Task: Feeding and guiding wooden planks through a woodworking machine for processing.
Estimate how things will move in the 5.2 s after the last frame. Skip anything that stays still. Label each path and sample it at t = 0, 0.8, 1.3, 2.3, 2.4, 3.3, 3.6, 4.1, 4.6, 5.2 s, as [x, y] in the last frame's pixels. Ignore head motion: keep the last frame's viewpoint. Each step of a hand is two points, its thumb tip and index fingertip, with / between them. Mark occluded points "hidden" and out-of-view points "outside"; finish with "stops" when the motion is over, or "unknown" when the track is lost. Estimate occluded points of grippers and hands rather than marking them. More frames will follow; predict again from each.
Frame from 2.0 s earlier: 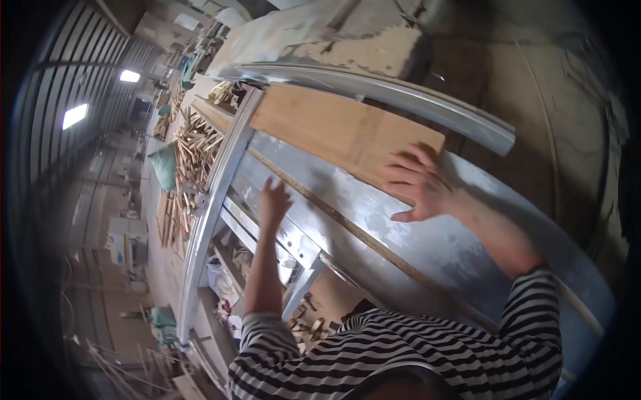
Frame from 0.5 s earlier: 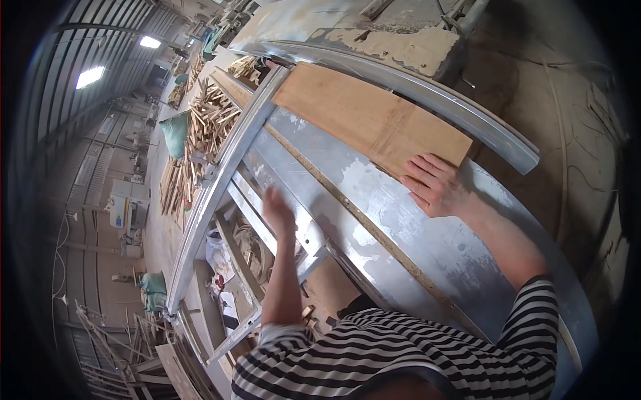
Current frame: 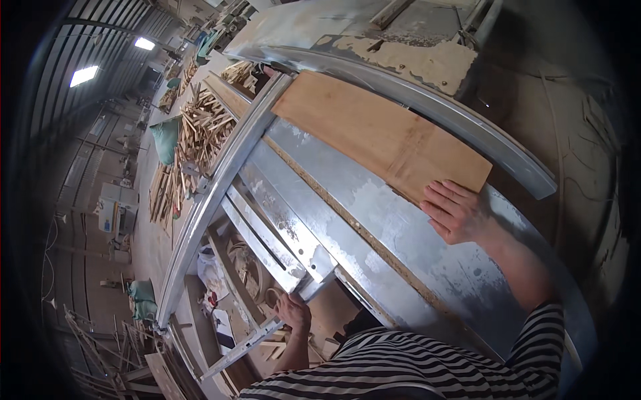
left hand: [292, 294]/[292, 297] [291, 290]/[289, 289] [290, 288]/[288, 287] [286, 286]/[286, 286] [285, 286]/[285, 285] [290, 285]/[292, 287] [293, 284]/[293, 288] [293, 289]/[293, 292] [305, 173]/[304, 169] [331, 127]/[337, 139]

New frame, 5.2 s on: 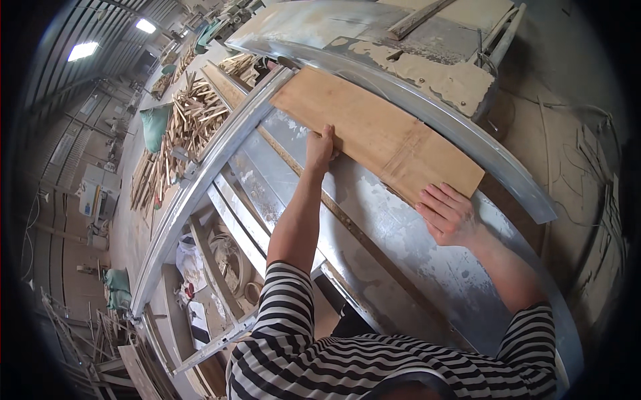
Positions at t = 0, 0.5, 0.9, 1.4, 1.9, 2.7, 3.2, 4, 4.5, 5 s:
wide wooden plank: [376, 135] [377, 135] [378, 134] [381, 133] [383, 134] [384, 135] [385, 137] [387, 143] [390, 145] [394, 146]
metal sliding saw table with fence: [351, 225] [351, 225] [351, 225] [351, 225] [350, 220] [347, 216] [343, 212] [347, 215] stops
left hand: [330, 125]/[335, 137] [330, 123]/[335, 138] [331, 122]/[333, 137] [316, 151]/[318, 152] [264, 293]/[266, 297] [266, 279]/[268, 279] [265, 278]/[267, 281] [263, 275]/[265, 279] stops
right hand: [431, 216]/[423, 206] [431, 216]/[423, 207] [431, 216]/[423, 208] [427, 214]/[417, 204] [425, 215]/[417, 202] [424, 214]/[416, 202] [423, 213]/[415, 200] [422, 211]/[414, 200] stops

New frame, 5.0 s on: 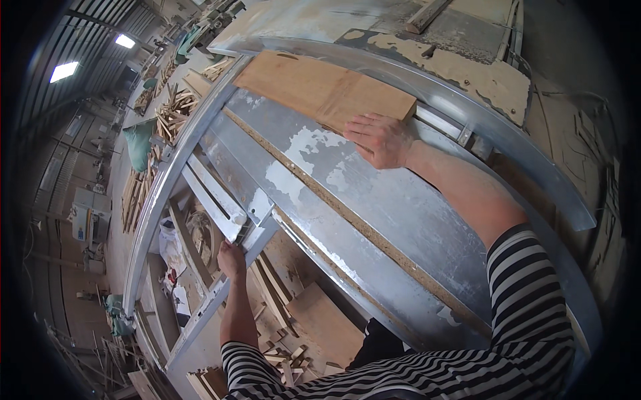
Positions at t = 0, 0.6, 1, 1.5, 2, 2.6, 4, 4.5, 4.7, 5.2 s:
wide wooden plank: [322, 89] [327, 93] [329, 95] [331, 95] [331, 96] [328, 96] [331, 98] [324, 98] [324, 102] [397, 213]
metal sliding saw table with fence: [309, 181] [311, 184] [310, 182] [311, 182] [311, 183] [311, 181] [317, 183] [321, 176] [324, 175] [322, 187]
right hand: [359, 146]/[347, 134] [359, 146]/[347, 134] [357, 144]/[346, 133] [357, 144]/[345, 132] [355, 143]/[346, 133] [355, 144]/[345, 133] [353, 141]/[341, 128] [359, 139]/[348, 125] [362, 143]/[351, 131] [463, 304]/[462, 299]

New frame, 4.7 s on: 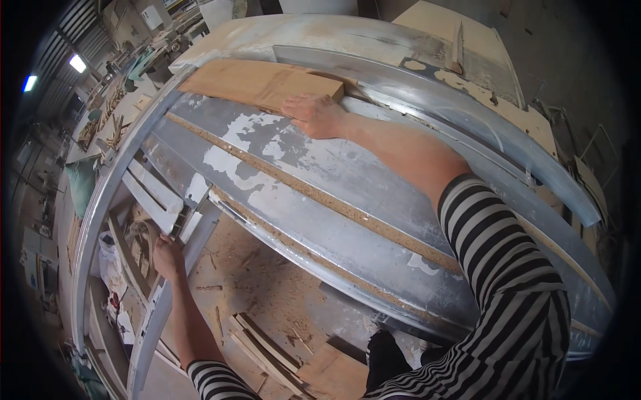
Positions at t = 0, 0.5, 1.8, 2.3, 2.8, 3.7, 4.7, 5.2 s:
wide wooden plank: [260, 85] [335, 166] [518, 201] [512, 187] [494, 173] [463, 146] [429, 126] [400, 113]
metal sliding saw table with fence: [260, 166] [259, 175] [386, 225] stops
left hand: [163, 234]/[166, 243] [161, 234]/[162, 240] [470, 196]/[472, 207] [457, 182]/[454, 192] [415, 162]/[414, 173] [397, 145]/[384, 148] [439, 157]/[430, 170] [401, 142]/[392, 153]
right hand: [295, 123]/[285, 111] [432, 256]/[428, 247] [559, 270]/[560, 260] [559, 262]/[560, 254] [551, 238]/[551, 232] [521, 217]/[522, 210] [481, 191]/[482, 180] [451, 175]/[452, 165]

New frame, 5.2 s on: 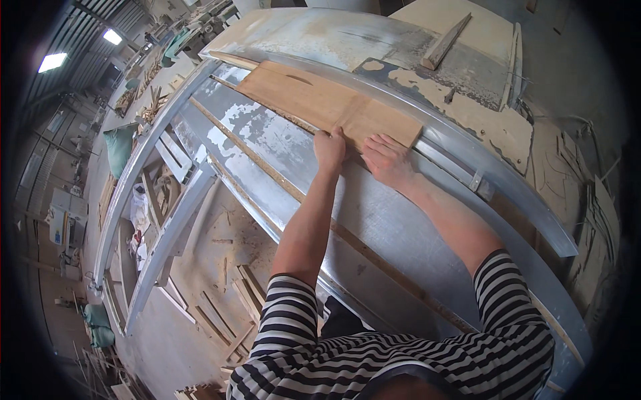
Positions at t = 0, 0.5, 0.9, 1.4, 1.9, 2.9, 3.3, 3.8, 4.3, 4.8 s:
wide wooden plank: [329, 105] [313, 97] [309, 101] [311, 97] [307, 96] [273, 85] [262, 81] [253, 80] [216, 108] [222, 114]
narrow sawn wooden strip: hidden hidden hidden hidden hidden hidden hidden [253, 62] [237, 63] [233, 67]
left hand: [336, 128]/[334, 137] [333, 119]/[328, 128] [329, 115]/[324, 117] [359, 133]/[328, 117] [367, 142]/[336, 119] [321, 116]/[298, 103] [304, 108]/[283, 96] [302, 110]/[280, 96] [231, 151]/[223, 136] [255, 127]/[239, 125]
right hand: [366, 157]/[365, 148] [341, 140]/[343, 137] [393, 118]/[378, 103] [387, 113]/[369, 99] [386, 112]/[371, 101] [343, 94]/[326, 82] [329, 86]/[310, 77] [292, 74]/[282, 68] [268, 74]/[269, 63] [251, 72]/[256, 56]

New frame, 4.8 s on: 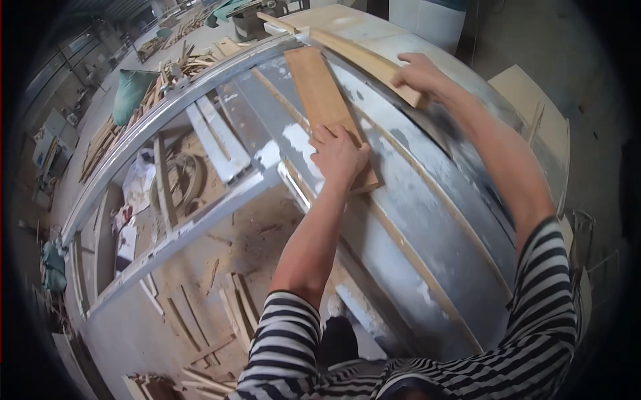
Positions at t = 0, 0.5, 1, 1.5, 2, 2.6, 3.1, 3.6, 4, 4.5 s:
wide wooden plank: [327, 112] [419, 305] [419, 260] [473, 319] [521, 293] [532, 255] [520, 237] [520, 228] [507, 211] [488, 191]
narrow sawn wooden strip: [368, 63] [349, 349] outside hidden hidden hidden hidden hidden hidden hidden
left hand: [364, 148]/[339, 135] [379, 354]/[360, 345] outside [400, 327]/[389, 312] [497, 270]/[487, 261] [499, 241]/[477, 229] [483, 217]/[464, 206] [506, 236]/[493, 229] [499, 241]/[481, 227] [480, 215]/[472, 211]
right hand: [395, 84]/[398, 67] [424, 360]/[421, 339] [424, 305]/[440, 271] [473, 366]/[484, 351] [511, 356]/[521, 343] [531, 314]/[536, 308] [528, 298]/[531, 294] [520, 280]/[523, 276] [511, 264]/[513, 260] [502, 247]/[501, 244]

